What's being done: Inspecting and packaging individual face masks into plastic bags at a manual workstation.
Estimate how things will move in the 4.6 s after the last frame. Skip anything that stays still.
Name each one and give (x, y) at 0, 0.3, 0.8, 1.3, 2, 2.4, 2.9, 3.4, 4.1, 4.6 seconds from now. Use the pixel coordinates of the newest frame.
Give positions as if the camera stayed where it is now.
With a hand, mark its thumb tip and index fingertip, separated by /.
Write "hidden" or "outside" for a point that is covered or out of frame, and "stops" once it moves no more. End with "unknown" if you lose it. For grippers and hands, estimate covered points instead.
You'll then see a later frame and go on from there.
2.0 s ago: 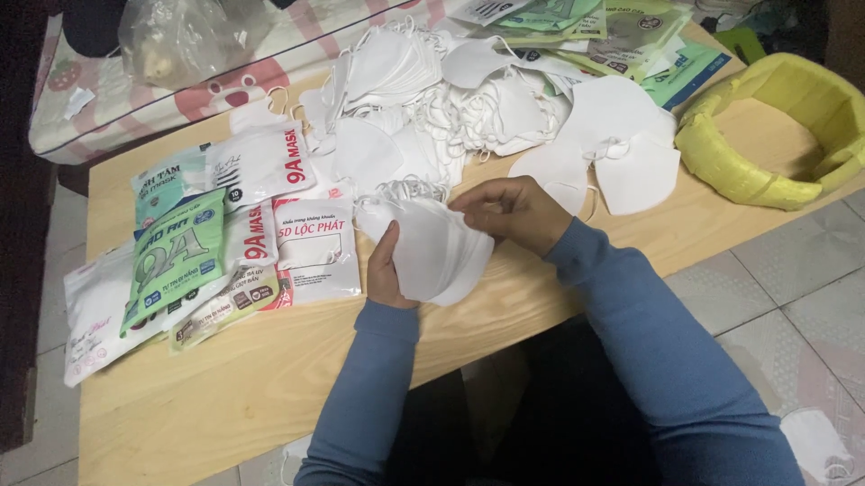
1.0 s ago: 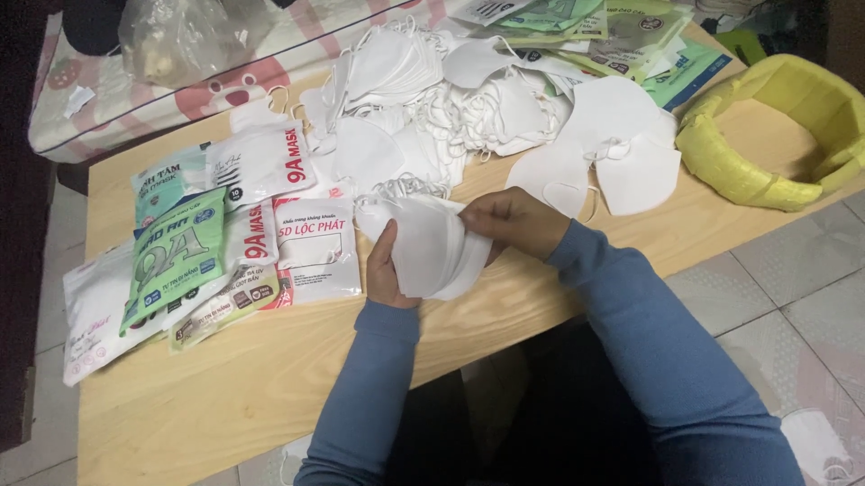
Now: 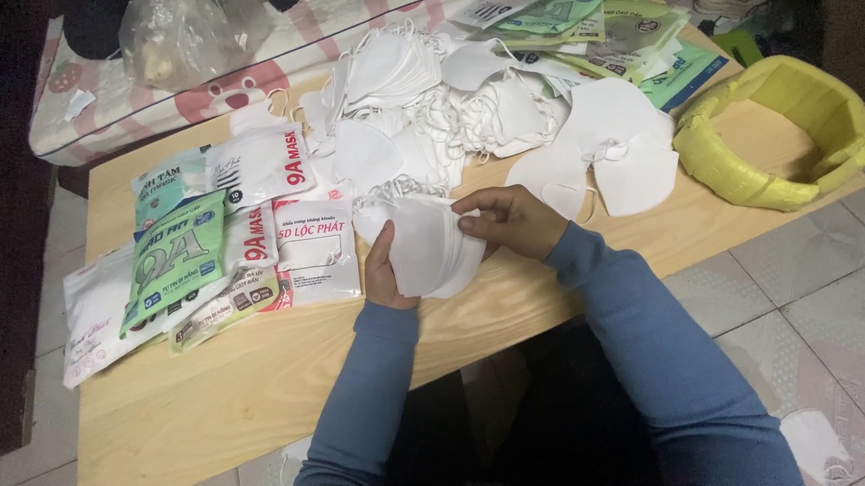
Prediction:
stack of white folded masks: (426, 242) (426, 242) (426, 242) (426, 243) (426, 242) (426, 241) (450, 229) (425, 223) (398, 221) (404, 240)
left hand: (387, 230)/(402, 211) (387, 231)/(402, 212) (390, 229)/(405, 208) (388, 232)/(404, 211) (388, 231)/(404, 213) (390, 230)/(403, 212) (471, 261)/(444, 226) (445, 258)/(429, 235) (428, 253)/(408, 235) (425, 253)/(410, 231)
right hand: (470, 225)/(455, 213) (467, 221)/(449, 204) (466, 227)/(455, 213) (468, 221)/(452, 207) (465, 221)/(446, 183) (468, 216)/(452, 208) (477, 235)/(479, 218) (469, 232)/(461, 203) (456, 232)/(442, 220) (449, 236)/(437, 223)

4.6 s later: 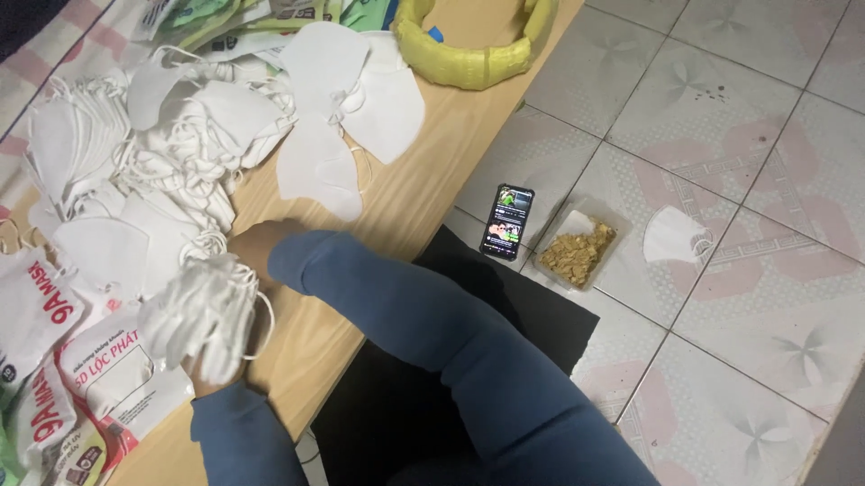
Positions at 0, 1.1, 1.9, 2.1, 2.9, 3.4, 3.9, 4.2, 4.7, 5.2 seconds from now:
stack of white folded masks: (203, 313) (215, 314) (185, 294) (188, 296) (114, 357) (114, 350) (213, 282) (238, 247) (160, 352) (215, 346)
light green mask pouch with clear window: outside outside outside outside (237, 202) (246, 318) (246, 318) (294, 319) (299, 266) (325, 295)
left hand: (236, 310)/(207, 299) (271, 296)/(254, 284) (235, 311)/(221, 285) (233, 314)/(226, 289) (164, 324)/(167, 321) (182, 328)/(163, 323) (299, 304)/(272, 284) (380, 317)/(332, 282) (305, 308)/(287, 291) (245, 318)/(277, 280)
right hand: (264, 272)/(245, 266) (276, 263)/(266, 252) (337, 28)/(336, 24) (328, 30)/(343, 22) (234, 324)/(251, 280) (302, 238)/(296, 264) (237, 271)/(243, 250) (241, 236)/(250, 203) (192, 323)/(184, 293) (224, 311)/(218, 289)

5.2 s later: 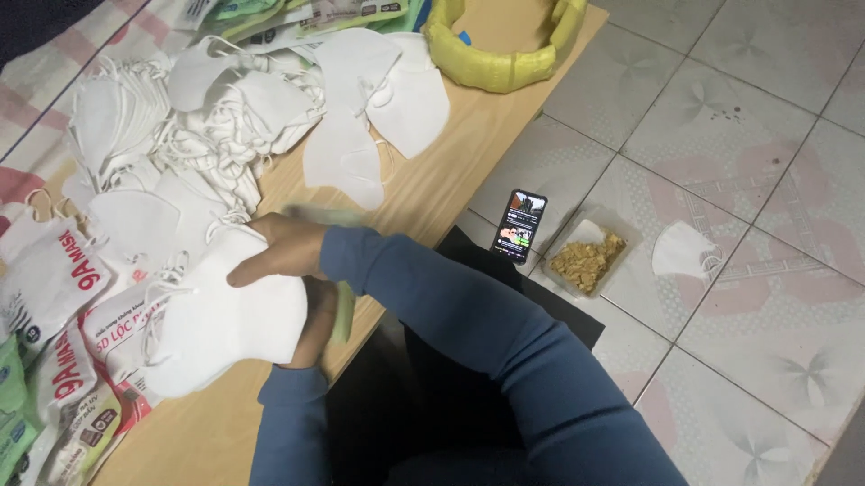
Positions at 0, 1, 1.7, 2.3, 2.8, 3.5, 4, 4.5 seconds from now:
stack of white folded masks: (223, 313) (251, 291) (263, 312) (263, 297) (268, 304) (240, 382) (227, 313) (258, 282)
light green mask pouch with clear window: (328, 277) (223, 301) (207, 320) (195, 319) (222, 320) (208, 283) (185, 335) (164, 326)
left hand: (251, 293)/(284, 260) (210, 327)/(198, 335) (215, 332)/(208, 331) (228, 330)/(221, 328) (250, 339)/(238, 332) (207, 376)/(183, 367) (196, 356)/(165, 356) (207, 347)/(174, 325)
right hand: (234, 280)/(229, 262) (287, 253)/(269, 230) (268, 286)/(236, 249) (264, 277)/(244, 239) (269, 283)/(238, 250) (239, 333)/(218, 308) (248, 265)/(238, 234) (265, 256)/(261, 228)

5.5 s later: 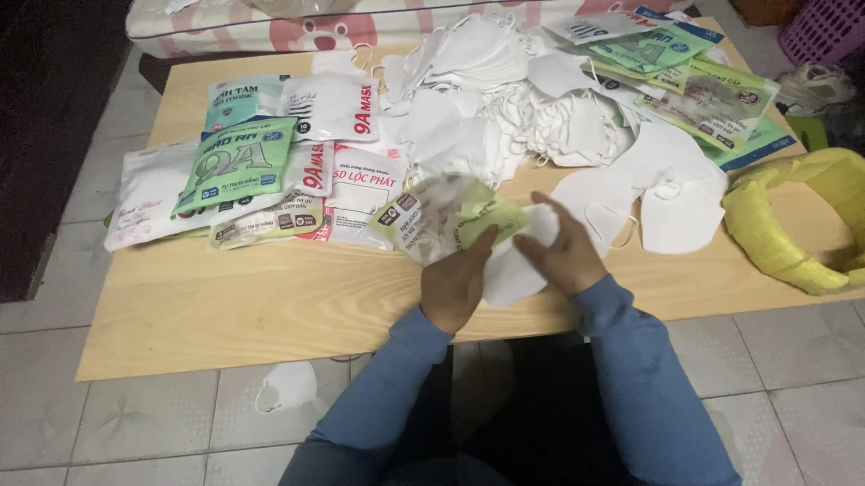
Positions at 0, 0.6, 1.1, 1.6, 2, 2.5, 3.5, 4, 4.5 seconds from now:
light green mask pouch with clear window: (446, 220) (462, 214) (495, 227) (507, 263) (515, 286) (397, 166) (297, 103) stops
single white face mask: hidden hidden hidden hidden (300, 296) (300, 296) (383, 321) hidden hidden
single white face mask: hidden hidden hidden hidden hidden hidden hidden (462, 199) (545, 159)
left hand: (477, 266)/(490, 229) (493, 267)/(505, 236) (522, 295)/(537, 255) (442, 249)/(421, 220) (387, 231)/(416, 220) (347, 214)/(342, 187) (383, 362)/(390, 345) (434, 228)/(433, 192) (448, 196)/(450, 182)
right hand: (517, 242)/(530, 200) (523, 252)/(523, 236) (524, 259)/(522, 246) (536, 246)/(532, 232) (540, 232)/(534, 216) (562, 219)/(556, 203) (468, 233)/(472, 221) (483, 194)/(496, 169) (582, 173)/(582, 163)

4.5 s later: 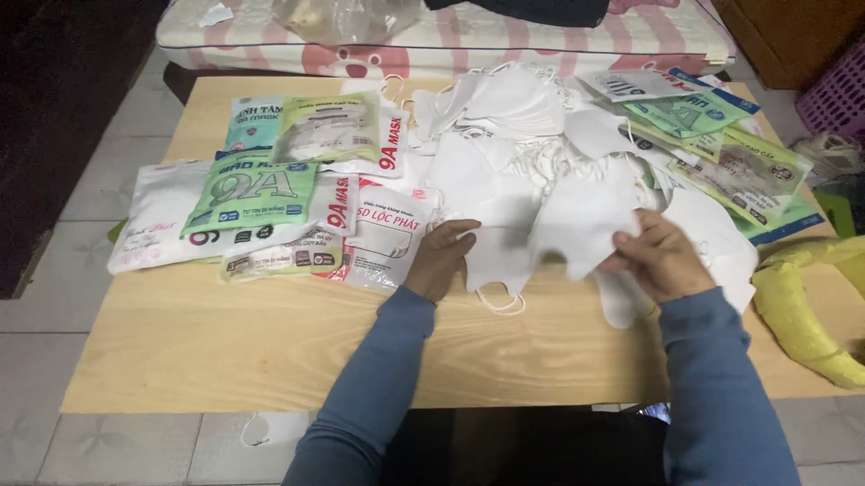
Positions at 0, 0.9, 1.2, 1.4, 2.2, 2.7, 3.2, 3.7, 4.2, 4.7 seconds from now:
single white face mask: (584, 223) (493, 273) (493, 273) (493, 273) hidden hidden hidden hidden hidden hidden
single white face mask: hidden (463, 170) (475, 175) (526, 191) (500, 283) (500, 283) hidden hidden hidden hidden
single white face mask: hidden hidden hidden hidden (485, 202) (545, 222) (506, 292) (507, 309) (494, 261) hidden
small bunch of white masks: (473, 173) (473, 173) (473, 173) (473, 173) (473, 173) (473, 173) (462, 198) (530, 231) (570, 246) (570, 246)
single white face mask: hidden hidden hidden hidden hidden hidden hidden hidden (607, 213) (501, 253)
left hand: (472, 240)/(475, 225) (466, 239)/(484, 232) (466, 243)/(485, 235) (470, 241)/(484, 232) (482, 250)/(497, 243) (477, 228)/(485, 231) (488, 260)/(500, 241) (493, 268)/(505, 255) (470, 241)/(477, 223) (479, 238)/(475, 217)
right hand: (614, 235)/(615, 224) (483, 187)/(508, 164) (506, 167)/(512, 159) (565, 187)/(567, 179) (515, 198)/(531, 179) (583, 215)/(590, 211) (502, 205)/(533, 177) (570, 231)/(594, 205) (619, 214)/(632, 205) (510, 258)/(518, 256)

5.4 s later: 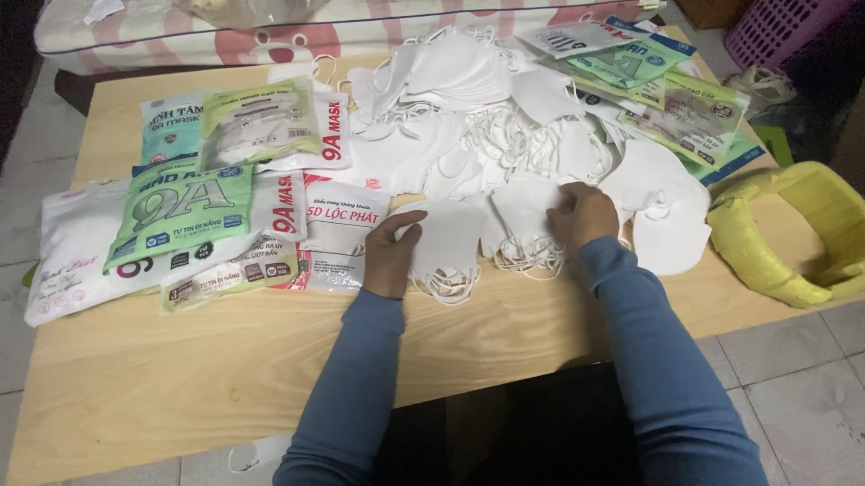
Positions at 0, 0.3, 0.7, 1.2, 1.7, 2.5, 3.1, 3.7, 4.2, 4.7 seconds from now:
single white face mask: (527, 207) (529, 206) (538, 201) (543, 184) (450, 241) (448, 247) hidden hidden hidden hidden
single white face mask: hidden hidden hidden hidden hidden (517, 206) (454, 243) (454, 243) hidden hidden
single white face mask: hidden hidden hidden hidden hidden hidden (536, 213) (554, 199) (463, 251) (453, 245)
right hand: (555, 213)/(567, 190) (554, 215)/(566, 190) (562, 203)/(575, 186) (585, 173)/(580, 174) (501, 221)/(498, 212) (539, 199)/(543, 191) (560, 220)/(575, 196) (577, 192)/(589, 180) (475, 234)/(485, 210) (531, 219)/(544, 199)

